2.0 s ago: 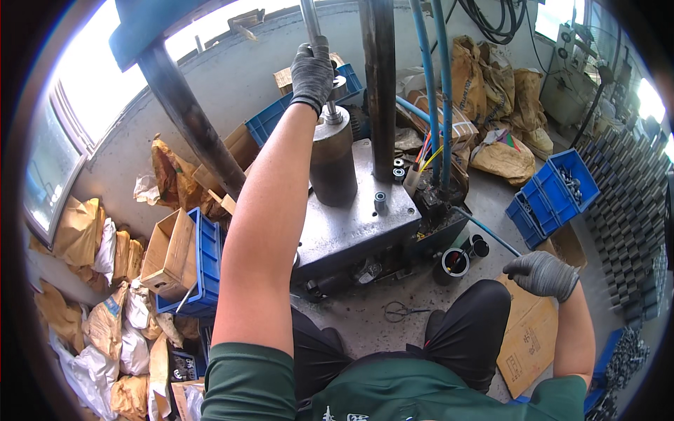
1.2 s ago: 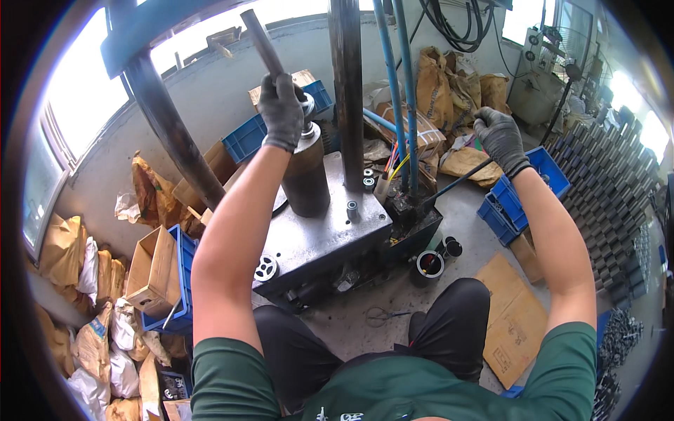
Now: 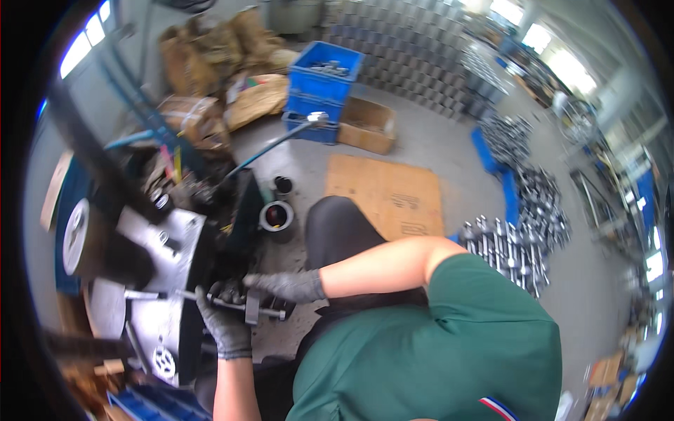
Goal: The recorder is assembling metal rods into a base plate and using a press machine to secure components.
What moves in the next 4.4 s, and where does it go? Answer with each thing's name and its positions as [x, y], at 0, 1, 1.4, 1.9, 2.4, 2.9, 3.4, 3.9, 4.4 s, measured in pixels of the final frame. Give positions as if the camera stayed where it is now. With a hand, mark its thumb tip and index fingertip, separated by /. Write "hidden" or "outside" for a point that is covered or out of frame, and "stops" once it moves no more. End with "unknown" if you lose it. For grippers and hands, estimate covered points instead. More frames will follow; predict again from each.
steel shaft assembly with disc: [240, 306] [440, 155] [553, 230] [543, 268] [546, 238] hidden hidden hidden hidden
left hand: [198, 285]/[219, 290] [260, 279]/[259, 275] [272, 288]/[275, 284] [281, 284]/[279, 280] [274, 285]/[275, 283] [239, 280]/[235, 271] [176, 396]/[167, 389] outside [252, 411]/[245, 415]
right hand: [246, 278]/[251, 306] [453, 175]/[428, 176] [553, 233]/[554, 232] [550, 271]/[552, 280] [550, 239]/[556, 241] [306, 171]/[292, 175] [255, 234]/[250, 233] [254, 224]/[257, 223] [237, 204]/[230, 199]

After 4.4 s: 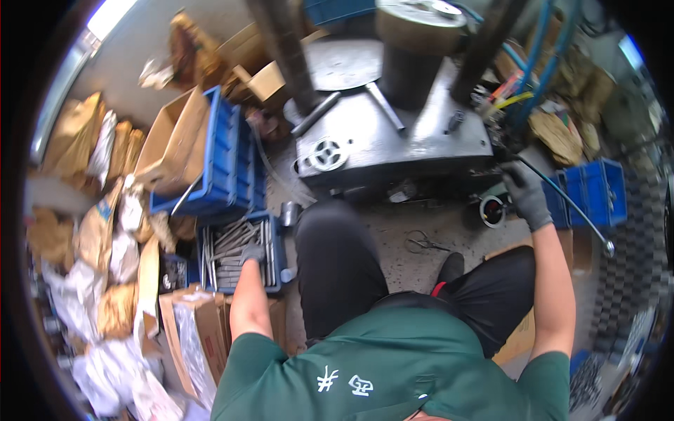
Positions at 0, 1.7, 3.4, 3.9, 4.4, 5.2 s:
steel rod: hidden hidden hidden [440, 91] [407, 95] [310, 105]
left hand: [271, 242]/[261, 234] [469, 245]/[468, 243] [454, 220]/[452, 203] [392, 138]/[374, 94] [346, 154]/[324, 125] [352, 156]/[317, 134]
right hand: [509, 180]/[509, 170] [536, 171]/[538, 166] [467, 143]/[473, 136] [440, 85]/[445, 82] [392, 73]/[388, 91] [290, 101]/[305, 109]

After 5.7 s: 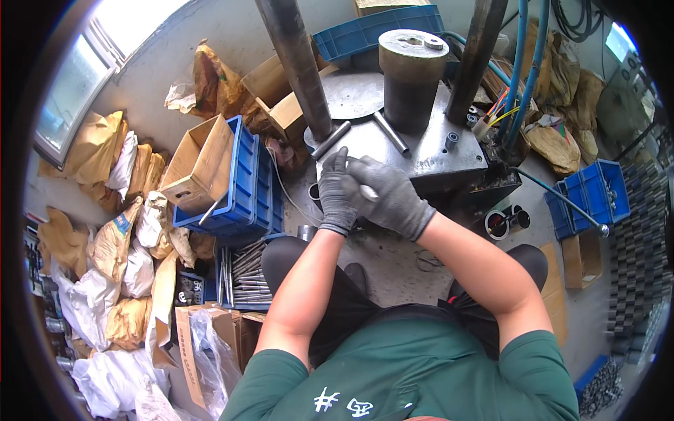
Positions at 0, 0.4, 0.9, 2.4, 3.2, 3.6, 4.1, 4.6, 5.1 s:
blue press lever with ball knob: [561, 197] [561, 197] [544, 187] [552, 195] [550, 194] [546, 193] [543, 211] stops
steel sleeve tube: [391, 133] [391, 133] [396, 130] [359, 14] outside outside outside outside outside
steel rod: [363, 189] [449, 223] [435, 199] [394, 94] [398, 5] [408, 5] [413, 7] stops
round perforated base plate: [395, 195] [423, 213] [457, 237] [430, 136] [411, 42] [415, 42] [422, 42] stops
left hand: [358, 170]/[347, 153] [440, 208]/[433, 175] [454, 212]/[457, 223] [430, 116]/[431, 115] [412, 27]/[407, 25] [420, 22]/[417, 25] [426, 22]/[420, 24] stops
right hand: [347, 180]/[353, 175] [425, 212]/[431, 200] [561, 201]/[563, 180] [580, 213]/[579, 199] [580, 211]/[579, 197] [576, 224]/[571, 208] [561, 261]/[558, 254] [563, 258]/[563, 255] [562, 256]/[564, 255]

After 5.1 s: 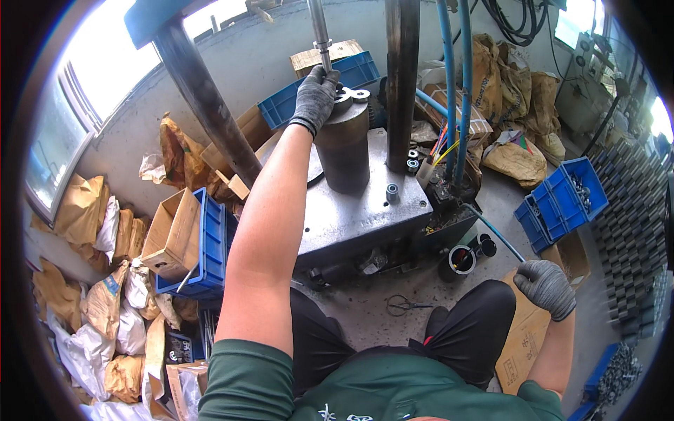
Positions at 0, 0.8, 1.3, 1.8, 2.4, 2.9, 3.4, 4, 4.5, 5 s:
blue press lever with ball knob: [497, 234] [496, 230] [513, 185] [497, 237] [498, 236] [498, 230] [499, 231] [509, 170] stops
steel sleeve tube: [318, 20] [318, 24] [324, 28] [322, 34] [323, 40] [323, 40] [322, 39] [320, 35] [318, 29] [315, 22]
steel rod: [326, 61] [327, 63] [330, 63] [329, 69] [330, 75] [329, 77] [329, 79] [330, 82] [329, 81] [326, 71]
left hand: [337, 72]/[336, 74] [337, 72]/[337, 74] [339, 72]/[339, 73] [328, 63]/[338, 73] [329, 70]/[335, 69] [330, 73]/[336, 72] [329, 74]/[336, 72] [331, 63]/[333, 68] [314, 62]/[314, 64] [327, 52]/[333, 64]
right hand: [518, 279]/[522, 277] [525, 270]/[524, 262] [548, 129]/[547, 116] [517, 291]/[521, 288] [518, 287]/[518, 279] [528, 275]/[519, 267] [526, 274]/[519, 265] [530, 95]/[534, 96] [527, 96]/[532, 99] [533, 105]/[537, 108]

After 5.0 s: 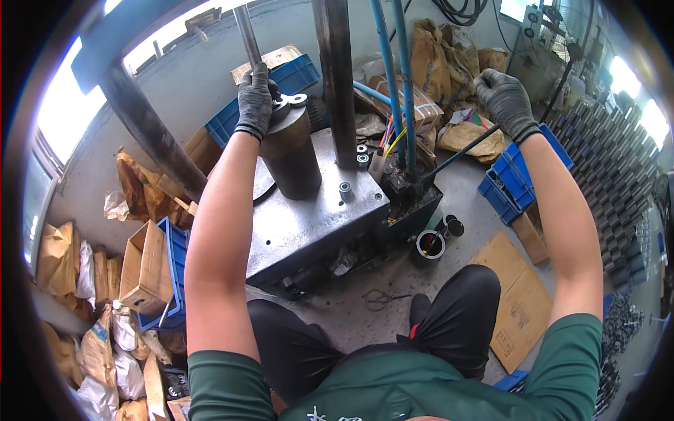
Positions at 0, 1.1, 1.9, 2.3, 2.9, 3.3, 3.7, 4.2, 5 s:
blue press lever with ball knob: [465, 148] [477, 201] [477, 201] [477, 201] [477, 201] [472, 199] [460, 154] [456, 146] [466, 195]
steel sleeve tube: [247, 34] [266, 52] [255, 33] [168, 75] [200, 38] [201, 32] [195, 35] [223, 11] outside
steel rod: [263, 81] hidden [269, 81] [240, 82] [255, 70] [256, 67] [253, 71] [266, 61] [277, 63]
round perforated base plate: [277, 105] [288, 105] [285, 102] [266, 86] [274, 84] [276, 81] [272, 84] [277, 77] [287, 72]
left hand: [262, 62]/[269, 72] [268, 61]/[279, 70] [263, 63]/[271, 75] [206, 69]/[229, 72] [232, 46]/[247, 60] [238, 41]/[249, 55] [226, 43]/[243, 57] [242, 28]/[257, 45] [268, 19]/[273, 38]
right hand: [477, 79]/[483, 82] [350, 192]/[349, 182] [296, 99]/[296, 94] [284, 108]/[296, 88] [327, 147]/[321, 137] [506, 208]/[509, 201] [466, 86]/[473, 69] [461, 74]/[462, 68] [501, 197]/[493, 187]

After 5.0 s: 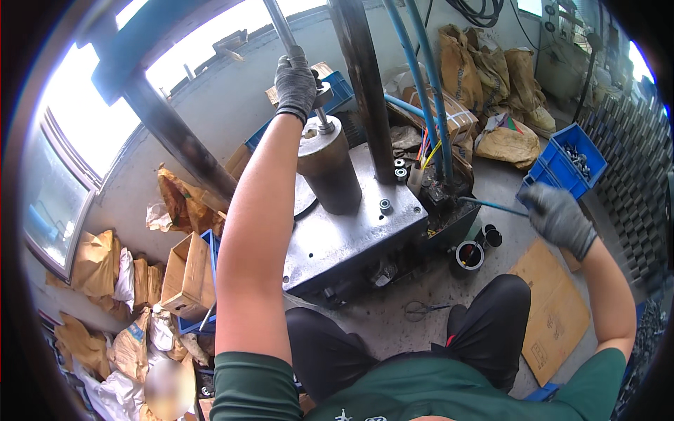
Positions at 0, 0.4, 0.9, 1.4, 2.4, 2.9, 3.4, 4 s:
blue press lever with ball knob: [499, 207] [496, 226] [497, 226] [499, 225] [497, 207] [496, 223] stops
right hand: [532, 209]/[524, 198] [529, 271]/[525, 267] [529, 272]/[521, 267] [534, 264]/[523, 258] [533, 205]/[522, 191] [529, 266]/[523, 261] stops

